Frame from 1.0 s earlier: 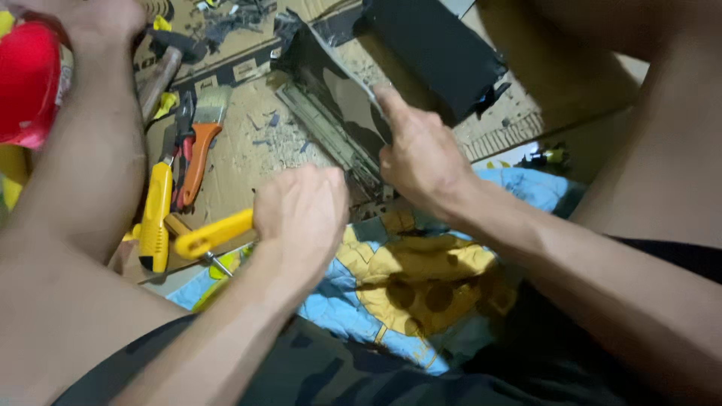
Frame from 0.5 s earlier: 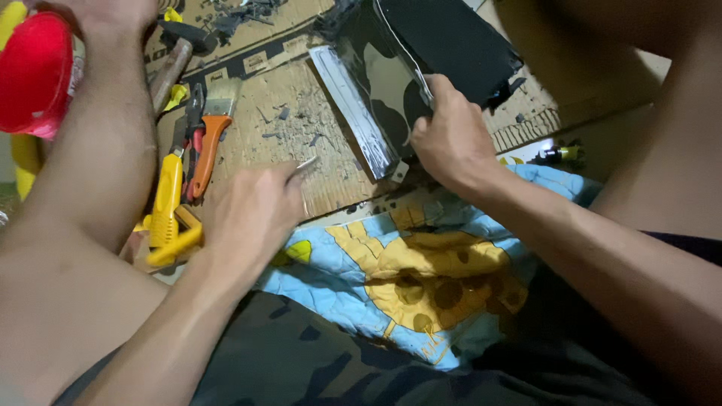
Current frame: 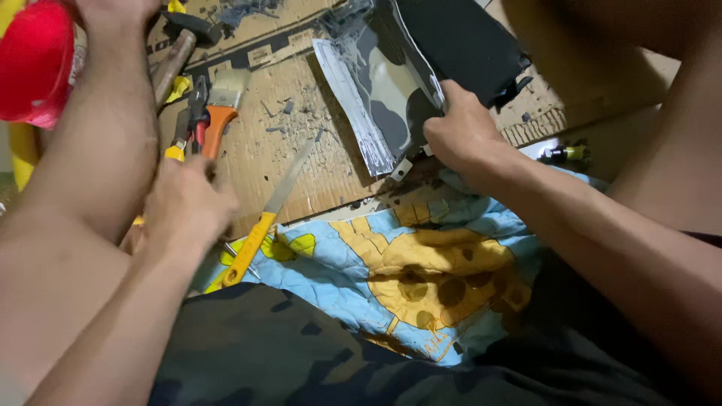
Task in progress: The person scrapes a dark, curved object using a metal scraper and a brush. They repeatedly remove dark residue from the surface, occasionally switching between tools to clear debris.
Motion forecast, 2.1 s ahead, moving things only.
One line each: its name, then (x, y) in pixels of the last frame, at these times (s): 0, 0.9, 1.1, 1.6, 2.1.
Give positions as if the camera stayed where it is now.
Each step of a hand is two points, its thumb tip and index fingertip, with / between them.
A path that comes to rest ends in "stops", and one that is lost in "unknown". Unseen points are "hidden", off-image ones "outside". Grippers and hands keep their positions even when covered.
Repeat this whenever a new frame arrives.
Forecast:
wooden-handled screwdriver: (231, 249) (205, 216) (223, 217) (238, 203) (244, 219)
yellow utility knife: (171, 160) (171, 160) (171, 160) (171, 160) (167, 203)
left hand: (230, 192)/(213, 170) (195, 199)/(192, 177) (227, 200)/(222, 188) (250, 189)/(249, 176) (196, 202)/(158, 189)
right hand: (439, 127)/(433, 91) (430, 128)/(434, 102) (429, 124)/(434, 103) (427, 122)/(430, 106) (441, 121)/(437, 106)

